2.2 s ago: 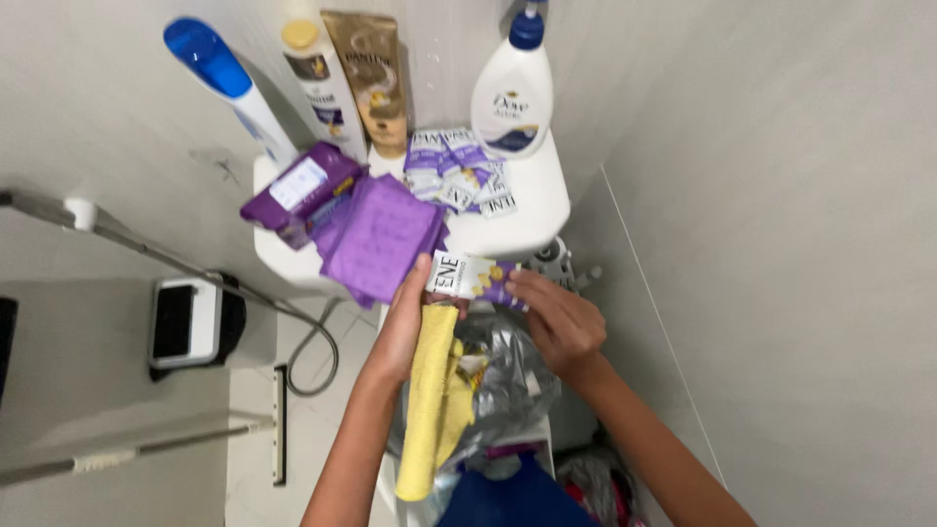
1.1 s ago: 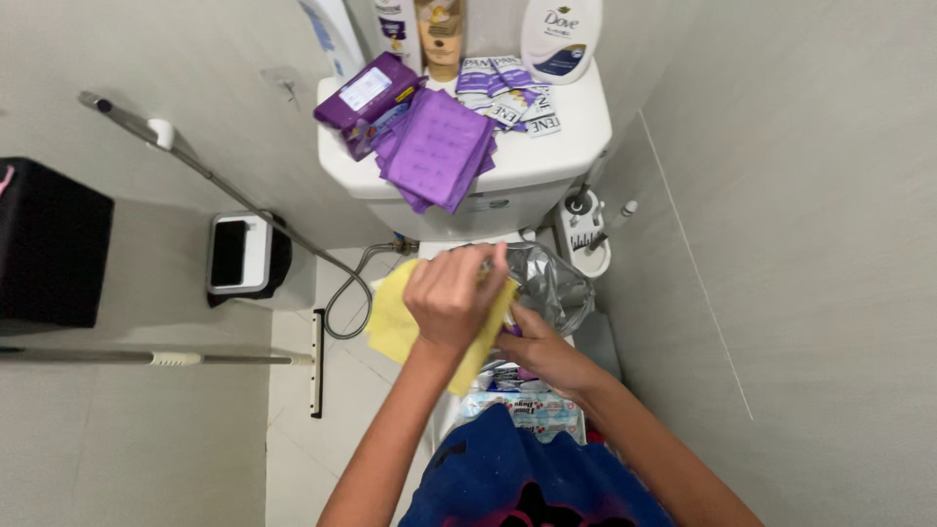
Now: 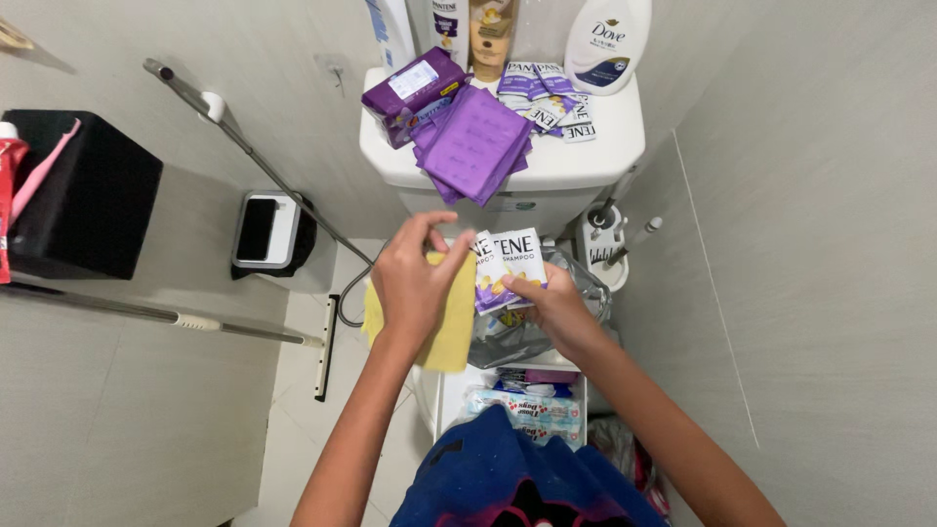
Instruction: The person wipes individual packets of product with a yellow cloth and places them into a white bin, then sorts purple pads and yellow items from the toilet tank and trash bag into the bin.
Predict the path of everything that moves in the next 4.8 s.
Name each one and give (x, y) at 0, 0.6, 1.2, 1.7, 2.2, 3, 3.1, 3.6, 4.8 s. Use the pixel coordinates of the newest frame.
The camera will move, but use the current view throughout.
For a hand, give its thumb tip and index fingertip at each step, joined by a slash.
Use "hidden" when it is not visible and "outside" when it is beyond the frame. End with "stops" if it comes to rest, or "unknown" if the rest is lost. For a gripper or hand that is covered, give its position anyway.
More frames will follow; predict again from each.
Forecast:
yellow cloth: (436, 315) (410, 274) (475, 363) (484, 361) (475, 355) (506, 342) (509, 345) (481, 339) (463, 380)
bunch of Pantene shampoo sachets: (507, 269) (543, 276) (516, 285) (500, 287) (476, 323) (510, 285) (512, 287) (520, 309) (544, 284)
left hand: (470, 237)/(453, 218) (528, 254)/(535, 249) (453, 226)/(486, 232) (464, 230)/(506, 234) (460, 238)/(475, 259) (463, 234)/(480, 267) (466, 235)/(478, 274) (449, 221)/(469, 240) (524, 272)/(518, 250)
right hand: (510, 279)/(503, 269) (502, 305)/(502, 301) (521, 291)/(521, 269) (507, 282)/(517, 256) (475, 317)/(482, 302) (536, 278)/(541, 281) (526, 284)/(522, 287) (537, 291)/(524, 283) (565, 274)/(580, 270)

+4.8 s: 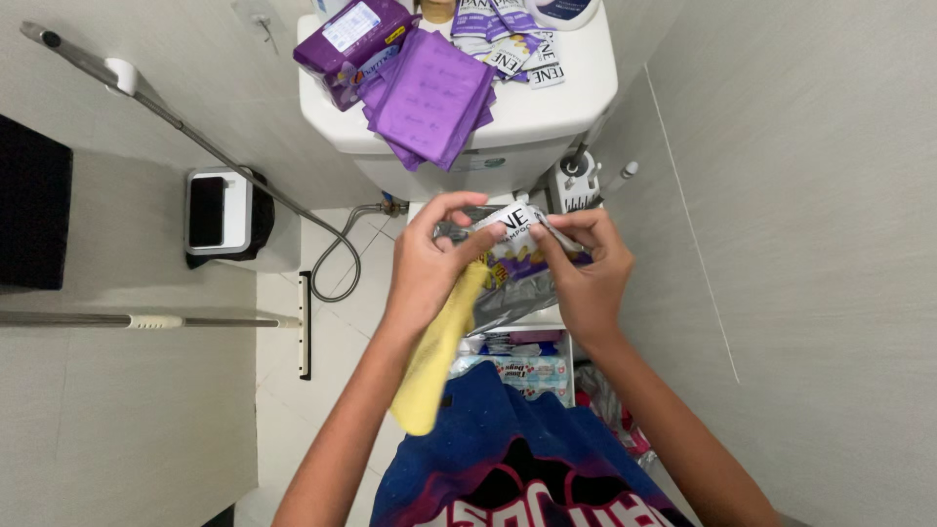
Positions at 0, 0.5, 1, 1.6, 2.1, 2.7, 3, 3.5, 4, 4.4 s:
yellow cloth: (438, 351) (442, 341) (445, 349) (432, 378) (412, 416) (418, 362) (429, 354) (427, 355) (425, 371) (419, 378)
bunch of Pantene shampoo sachets: (515, 242) (505, 262) (505, 288) (503, 301) (482, 357) (486, 342) (492, 341) (498, 342) stops
left hand: (493, 231)/(485, 208) (488, 255)/(471, 240) (498, 279)/(481, 246) (507, 309)/(495, 277) (480, 355)/(468, 348) (483, 352)/(487, 343) (495, 360)/(501, 353) (498, 357)/(503, 350) (494, 353)/(494, 339) (490, 347)/(483, 339)
right hand: (537, 229)/(553, 223) (533, 249)/(515, 235) (513, 294)/(505, 261) (518, 318)/(507, 296) (534, 360)/(532, 352) (514, 354)/(519, 344) (511, 337)/(504, 314) (512, 340)/(507, 315) (522, 348)/(523, 335) (514, 349)/(518, 337)

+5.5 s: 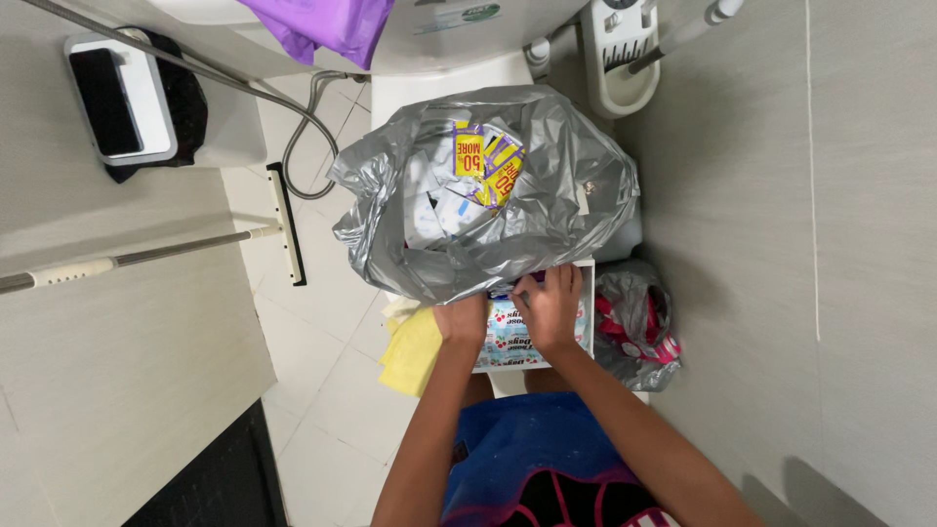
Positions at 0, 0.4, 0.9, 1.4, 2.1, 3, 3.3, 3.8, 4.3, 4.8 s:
yellow cloth: (411, 347) (408, 338) (346, 403) (347, 372) (324, 29) (388, 58) (401, 91) (416, 189) (495, 348) (479, 325)
bunch of Pantene shampoo sachets: outside outside outside outside outside outside outside outside (555, 68) (535, 110)
left hand: (472, 281)/(466, 267) (480, 284)/(478, 267) (455, 336)/(440, 333) (420, 268)/(399, 260) outside outside outside outside (540, 108)/(499, 65) (394, 103)/(410, 120)
right hand: (513, 300)/(522, 293) (515, 299)/(521, 291) (499, 327)/(510, 322) (476, 282)/(486, 274) outside outside outside outside (597, 55)/(546, 54) (611, 119)/(529, 88)

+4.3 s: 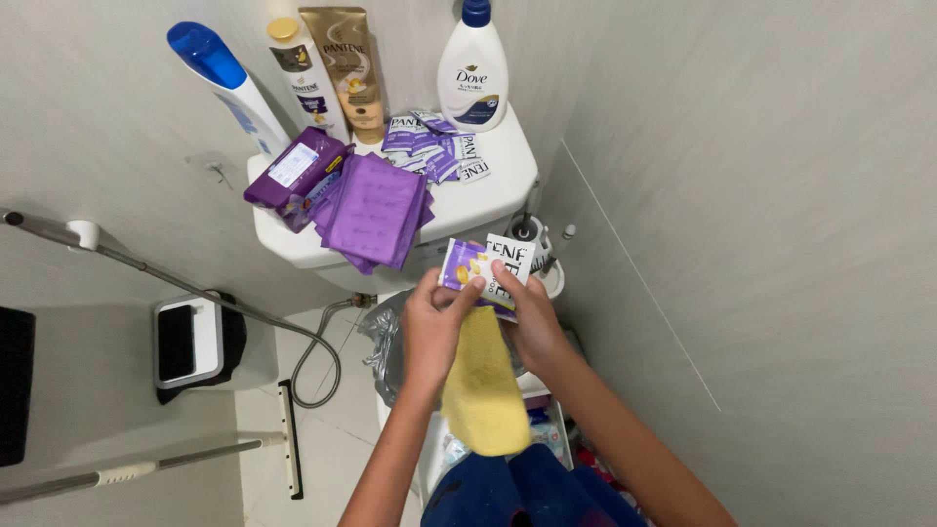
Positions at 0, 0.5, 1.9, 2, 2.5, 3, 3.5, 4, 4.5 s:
yellow cloth: (483, 384) (474, 376) (449, 399) (451, 409) (430, 380) (439, 395) (424, 403) (428, 431) (417, 415)
bunch of Pantene shampoo sachets: (486, 271) (482, 287) (477, 329) (481, 326) (479, 329) (487, 330) (481, 341) (463, 358) (470, 351)
left hand: (481, 282)/(466, 272) (433, 288)/(436, 295) (496, 396)/(424, 305) (480, 395)/(429, 310) (459, 370)/(443, 309) (477, 371)/(461, 319) (450, 372)/(435, 327) (435, 377)/(429, 363) (407, 356)/(383, 349)
right hand: (498, 265)/(482, 267) (508, 284)/(478, 279) (476, 337)/(461, 328) (477, 332)/(463, 324) (470, 337)/(454, 329) (483, 339)/(465, 333) (482, 344)/(468, 335) (466, 362)/(456, 361) (478, 367)/(464, 361)

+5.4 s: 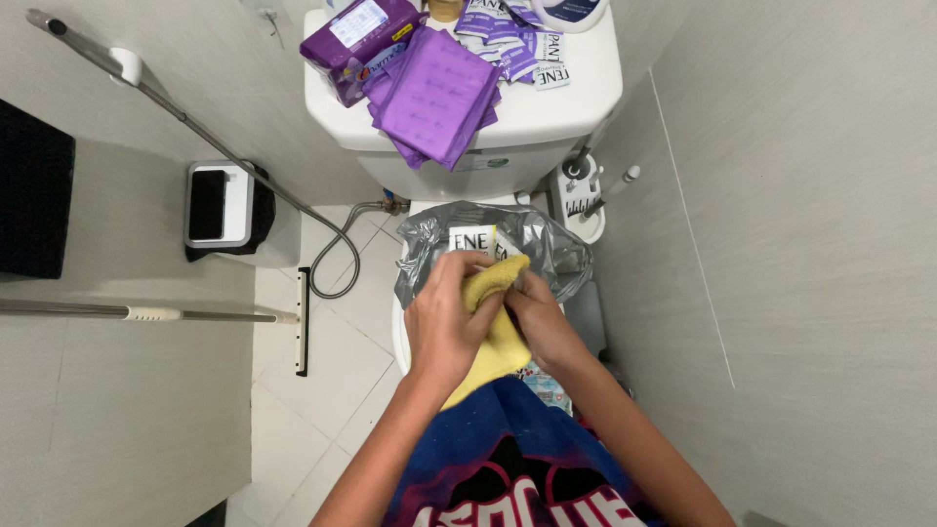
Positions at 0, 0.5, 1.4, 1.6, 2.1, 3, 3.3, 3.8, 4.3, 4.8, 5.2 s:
yellow cloth: (486, 329) (473, 329) (444, 313) (446, 318) (446, 356) (483, 364) (447, 359) (387, 320) (379, 335) (376, 354) (382, 359)
bunch of Pantene shampoo sachets: (483, 249) (520, 239) (541, 267) (542, 269) (577, 282) (522, 311) (516, 308) (512, 298) (501, 324) (488, 324) (465, 315)
left hand: (499, 291)/(481, 260) (520, 338)/(508, 287) (522, 329)/(505, 283) (531, 334)/(515, 289) (488, 276)/(480, 283) (514, 302)/(497, 296) (489, 302)/(488, 269) (506, 310)/(492, 282) (491, 331)/(487, 313) (481, 331)/(471, 319) (453, 321)/(443, 317)
right hand: (502, 280)/(488, 268) (522, 252)/(495, 244) (533, 266)/(512, 254) (534, 269)/(523, 259) (571, 279)/(550, 271) (520, 332)/(507, 315) (529, 320)/(511, 314) (502, 308)/(497, 321) (494, 343)/(487, 319) (489, 338)/(492, 322) (517, 345)/(519, 325)

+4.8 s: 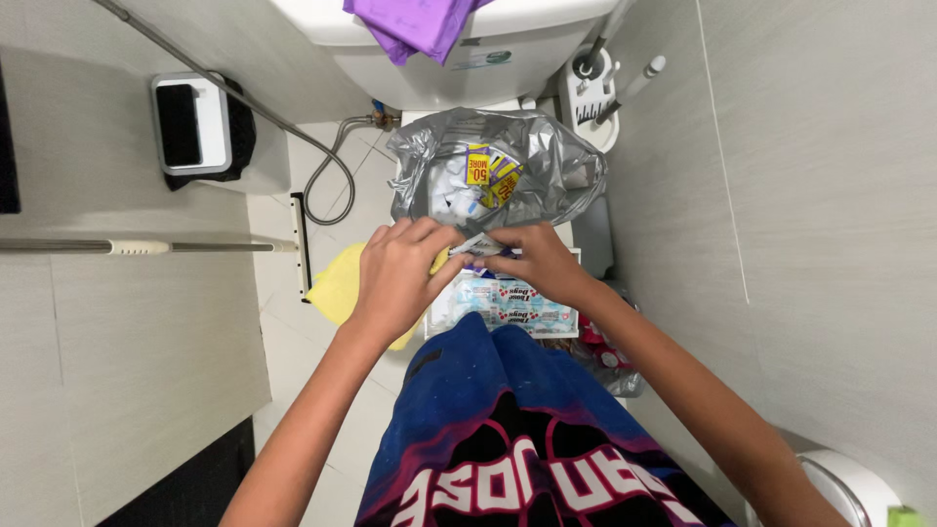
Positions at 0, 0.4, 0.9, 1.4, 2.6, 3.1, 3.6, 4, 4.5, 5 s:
yellow cloth: (351, 288) (366, 293) (395, 309) (423, 286) (432, 297) (427, 293) (437, 299) (430, 316) (479, 340) (474, 340)
bunch of Pantene shampoo sachets: (477, 252) (454, 243) (472, 270) (496, 278) (498, 278) (510, 266) (506, 268) (503, 270) (494, 276) (492, 279)
left hand: (468, 260)/(457, 247) (441, 250)/(430, 246) (471, 287)/(467, 282) (493, 301)/(498, 298) (499, 301)/(502, 295) (494, 287)/(498, 281) (502, 284)/(500, 276) (491, 282)/(485, 264) (500, 292)/(479, 273) (492, 295)/(478, 276)
right hand: (480, 266)/(483, 249) (513, 272)/(515, 252) (510, 284)/(515, 264) (510, 272)/(498, 261) (506, 275)/(505, 270) (527, 273)/(531, 252) (514, 281)/(516, 278) (519, 282)/(526, 275) (503, 288)/(499, 273) (526, 270)/(512, 282)

